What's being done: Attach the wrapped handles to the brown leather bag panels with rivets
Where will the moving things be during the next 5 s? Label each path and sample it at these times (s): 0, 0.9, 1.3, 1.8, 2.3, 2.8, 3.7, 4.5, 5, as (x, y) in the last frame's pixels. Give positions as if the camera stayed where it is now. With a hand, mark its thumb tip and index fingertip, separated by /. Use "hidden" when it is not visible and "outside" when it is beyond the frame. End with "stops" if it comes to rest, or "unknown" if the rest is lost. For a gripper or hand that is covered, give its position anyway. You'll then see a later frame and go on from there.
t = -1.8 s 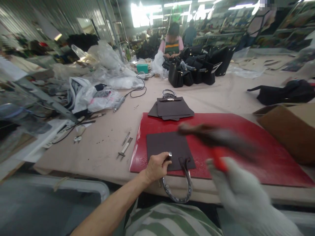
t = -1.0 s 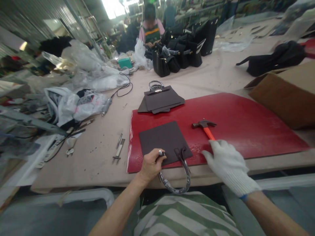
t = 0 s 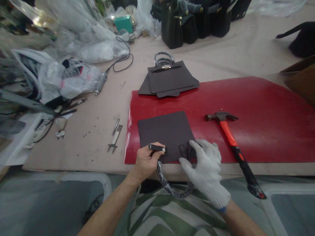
plain brown leather panel with wrapped handle: (166, 136) (169, 139) (170, 142) (171, 143) (172, 143) (170, 145) (169, 142) (169, 138) (167, 139)
flat black punch chisel: (157, 148) (153, 144) (153, 143) (152, 142) (157, 144) (155, 149) (156, 147) (164, 141) (170, 149)
left hand: (162, 150)/(164, 147) (159, 148)/(160, 145) (159, 148)/(158, 144) (160, 148)/(157, 144) (168, 151)/(163, 146) (163, 155)/(160, 150) (165, 155)/(163, 151) (168, 148)/(170, 146) (171, 153)/(172, 151)
right hand: (183, 155)/(191, 142) (199, 161)/(201, 151) (191, 177)/(193, 173) (167, 176)/(167, 178) (175, 165)/(172, 175) (174, 172)/(173, 180) (174, 168)/(173, 180) (172, 158)/(169, 170) unknown

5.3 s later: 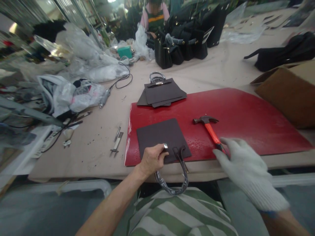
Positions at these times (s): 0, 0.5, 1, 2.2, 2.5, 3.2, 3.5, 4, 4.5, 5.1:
claw hammer with orange and black handle: (218, 142) (217, 145) (217, 148) (217, 149) (217, 149) (217, 150) (222, 144) (230, 143) (215, 145) (204, 146)
flat black punch chisel: (165, 147) (165, 148) (160, 146) (157, 146) (158, 145) (161, 146) (163, 149) stops
right hand: (216, 149)/(222, 141) (212, 148)/(212, 146) (209, 148)/(211, 149) (210, 149)/(211, 148) (209, 149)/(210, 148) (212, 146)/(207, 146) (213, 140)/(209, 143) (215, 151)/(214, 154) unknown

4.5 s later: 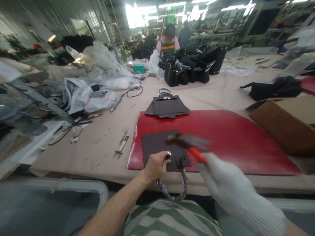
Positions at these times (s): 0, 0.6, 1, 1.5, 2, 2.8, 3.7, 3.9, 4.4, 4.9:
claw hammer with orange and black handle: (214, 155) (204, 157) (200, 147) (204, 153) (204, 153) (204, 153) (204, 153) (204, 153) (204, 153) (202, 157)
flat black punch chisel: (168, 155) (168, 156) (167, 155) (135, 132) hidden hidden (115, 140) stops
thin round metal punch: (123, 137) (123, 137) (123, 137) (123, 137) (123, 137) (123, 135) (160, 144) (161, 146) (162, 148) (162, 149)
left hand: (167, 160)/(170, 157) (168, 160)/(169, 158) (167, 160)/(169, 158) (142, 136)/(140, 135) unknown

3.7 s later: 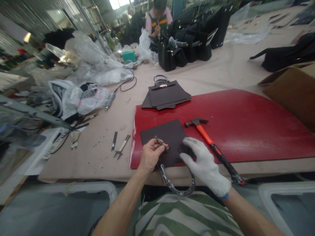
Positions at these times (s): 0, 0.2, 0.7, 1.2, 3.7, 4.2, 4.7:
claw hammer with orange and black handle: (211, 144) (211, 144) (211, 144) (209, 148) (221, 138) stops
plain brown leather panel with wrapped handle: (165, 143) (167, 142) (167, 142) (167, 142) (164, 147) (103, 183) outside
thin round metal punch: (160, 141) (161, 143) (163, 145) (164, 145) (140, 138) (141, 134) (140, 136)
left hand: (165, 145)/(161, 141) (167, 146)/(164, 145) (168, 149)/(165, 146) (167, 149)/(166, 148) (145, 138)/(148, 137) (140, 139)/(143, 138) (138, 140)/(142, 139)
right hand: (183, 153)/(184, 142) (207, 145)/(210, 138) (213, 147)/(219, 144) (208, 153)/(212, 154) (187, 165)/(186, 150) unknown

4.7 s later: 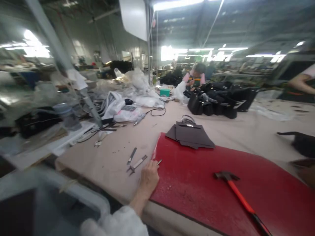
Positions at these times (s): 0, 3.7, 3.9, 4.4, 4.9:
brown leather panel with metal clasp and wrapped handle: (191, 134) (172, 179) (181, 176) (192, 181) (193, 182)
thin round metal punch: (159, 163) (131, 150) (139, 155) stops
silver two-pronged punch: (138, 164) (138, 164) (138, 164) (141, 160) (155, 165)
left hand: (155, 165)/(158, 166) (126, 152)/(126, 149) (132, 153)/(131, 153) (136, 168)/(134, 166) (158, 170)/(155, 167)
right hand: (104, 231)/(111, 211) (188, 227)/(185, 226) (191, 223)/(184, 219) outside/(189, 227) outside

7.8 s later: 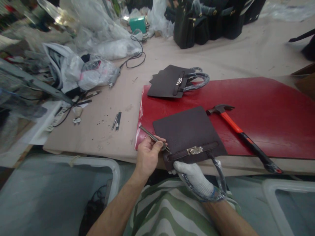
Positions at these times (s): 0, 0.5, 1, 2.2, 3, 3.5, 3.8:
brown leather panel with metal clasp and wrapped handle: (188, 138) (190, 135) (189, 135) (190, 137) (190, 125) stops
silver two-pronged punch: (153, 137) (154, 138) (156, 139) (160, 140) (164, 130) (168, 136) (169, 136)
left hand: (164, 139)/(161, 140) (165, 140)/(164, 141) (167, 142)/(167, 141) (168, 147)/(169, 144) (168, 136)/(170, 132) (170, 140)/(173, 136) (171, 139)/(174, 135)
right hand: (174, 163)/(171, 161) (176, 163)/(174, 160) (175, 162)/(174, 162) (174, 162)/(172, 164) (179, 150)/(174, 152) (217, 182)/(216, 185) (245, 137)/(248, 132)

